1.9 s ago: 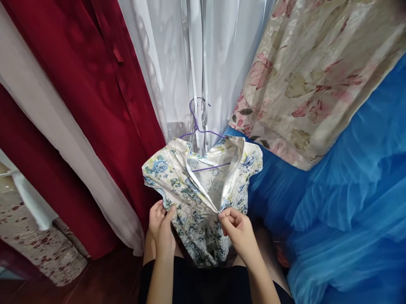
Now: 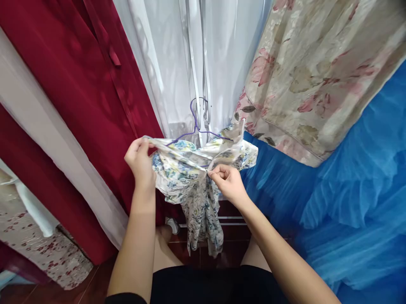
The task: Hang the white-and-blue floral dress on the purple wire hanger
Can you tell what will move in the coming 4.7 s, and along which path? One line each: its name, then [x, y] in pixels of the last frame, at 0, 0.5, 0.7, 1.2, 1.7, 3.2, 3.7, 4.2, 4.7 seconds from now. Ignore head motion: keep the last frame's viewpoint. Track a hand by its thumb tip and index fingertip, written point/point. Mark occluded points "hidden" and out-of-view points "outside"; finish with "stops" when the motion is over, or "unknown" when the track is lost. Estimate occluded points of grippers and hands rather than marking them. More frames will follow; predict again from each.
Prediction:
white-and-blue floral dress: [202, 182] [219, 191] [210, 208] [217, 236] [234, 221] [203, 199] [203, 194] [203, 190] [211, 188]
purple wire hanger: [199, 140] [199, 140] [199, 140] [199, 140] [199, 140] [199, 140] [200, 132] [196, 135] [195, 130]
left hand: [147, 140]/[148, 140] [171, 194]/[174, 194] [187, 195]/[188, 197] [213, 206]/[217, 196] [195, 225]/[185, 228] [156, 139]/[158, 138] [175, 141]/[176, 135] [160, 143]/[162, 137] [177, 141]/[177, 141]
right hand: [208, 171]/[216, 179] [222, 202]/[224, 212] [216, 210]/[217, 217] [218, 229]/[213, 217] [255, 185]/[255, 184] [249, 145]/[251, 152] [233, 150]/[226, 145] [228, 150]/[224, 150] [242, 136]/[245, 143]

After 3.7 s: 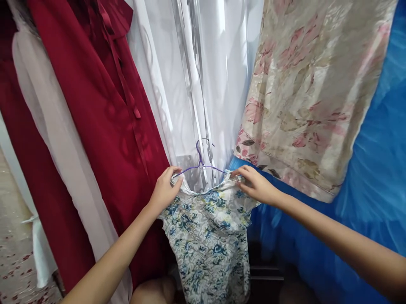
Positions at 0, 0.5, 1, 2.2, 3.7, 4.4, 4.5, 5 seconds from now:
white-and-blue floral dress: [209, 235] [209, 230] [217, 228] [216, 223] [215, 237] [223, 234] [222, 234] [224, 226]
purple wire hanger: [203, 171] [201, 173] [201, 169] [233, 165] [213, 179] stops
left hand: [181, 177]/[183, 171] [168, 178]/[169, 172] [183, 177]/[183, 176] unknown
right hand: [237, 184]/[230, 179] [232, 185]/[228, 184] [243, 171]/[248, 177] [267, 195]/[266, 177] [224, 252]/[230, 269] [232, 269]/[238, 286] [231, 269]/[237, 286] [224, 269]/[228, 288]

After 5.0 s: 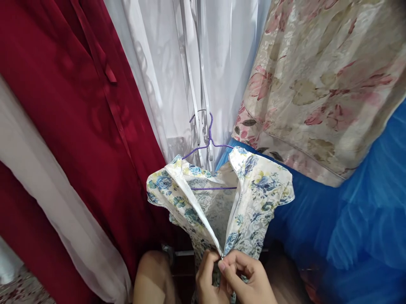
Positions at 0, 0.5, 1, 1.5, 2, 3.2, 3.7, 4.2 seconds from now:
white-and-blue floral dress: [219, 213] [217, 214] [229, 226] [217, 212] [234, 220] [259, 286] [252, 299] outside
left hand: [225, 260]/[224, 269] [230, 271]/[233, 285] [216, 220]/[217, 205] [156, 156]/[160, 162] [173, 206]/[174, 215] [174, 244]/[174, 250] [187, 264]/[180, 268] [214, 298]/[203, 302]
right hand: [218, 259]/[222, 277] [222, 192]/[232, 213] [225, 175]/[227, 184] [219, 200]/[226, 210] [253, 230]/[253, 239] [277, 260]/[261, 243] [252, 265]/[242, 257] [276, 248]/[274, 243]

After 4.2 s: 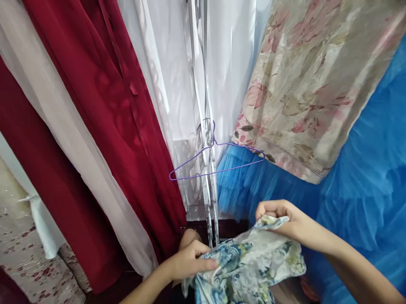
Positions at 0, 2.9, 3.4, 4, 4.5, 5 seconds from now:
white-and-blue floral dress: [247, 266] hidden hidden [205, 226] [204, 219] [211, 209]
purple wire hanger: [216, 157] hidden hidden [201, 159] stops

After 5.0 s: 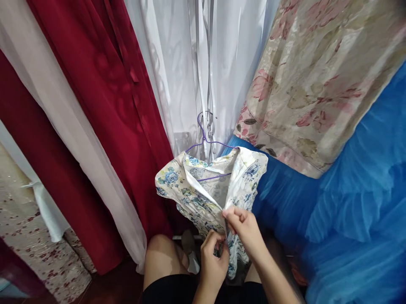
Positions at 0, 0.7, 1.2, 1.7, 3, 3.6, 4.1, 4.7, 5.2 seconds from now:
white-and-blue floral dress: [211, 201] [207, 200] [202, 188] [221, 196] [237, 238] [210, 205] [198, 209] [197, 243] [174, 234]
purple wire hanger: [207, 155] [207, 155] [207, 155] [207, 155] [207, 155] [199, 156] [201, 152] [144, 178] [191, 186]
left hand: [223, 242]/[226, 246] [198, 179]/[196, 163] [158, 149]/[160, 149] [171, 189]/[171, 185] [198, 234]/[190, 237] [170, 200]/[168, 201] [160, 154]/[158, 149] [155, 154]/[162, 162] [221, 170]/[217, 161]
right hand: [222, 210]/[229, 224] [214, 164]/[216, 171] [209, 185]/[215, 192] [216, 210]/[220, 214] unknown

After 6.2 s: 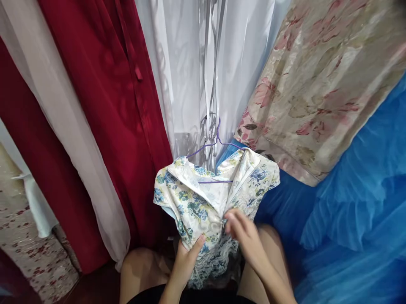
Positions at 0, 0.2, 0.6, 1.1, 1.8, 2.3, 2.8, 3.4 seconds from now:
white-and-blue floral dress: [211, 211] [207, 211] [212, 204] [215, 204] [210, 204] [220, 197] [245, 227] [244, 246]
left hand: [204, 236]/[200, 223] [200, 239]/[195, 224] [212, 239]/[210, 230] [219, 241]/[226, 230] [207, 155]/[209, 160] unknown
right hand: [235, 216]/[232, 225] [213, 218]/[219, 231] [212, 238]/[218, 245] [231, 153]/[229, 158] [212, 171]/[221, 179] [223, 191]/[228, 197] [254, 209]/[234, 211] [242, 206]/[244, 207]

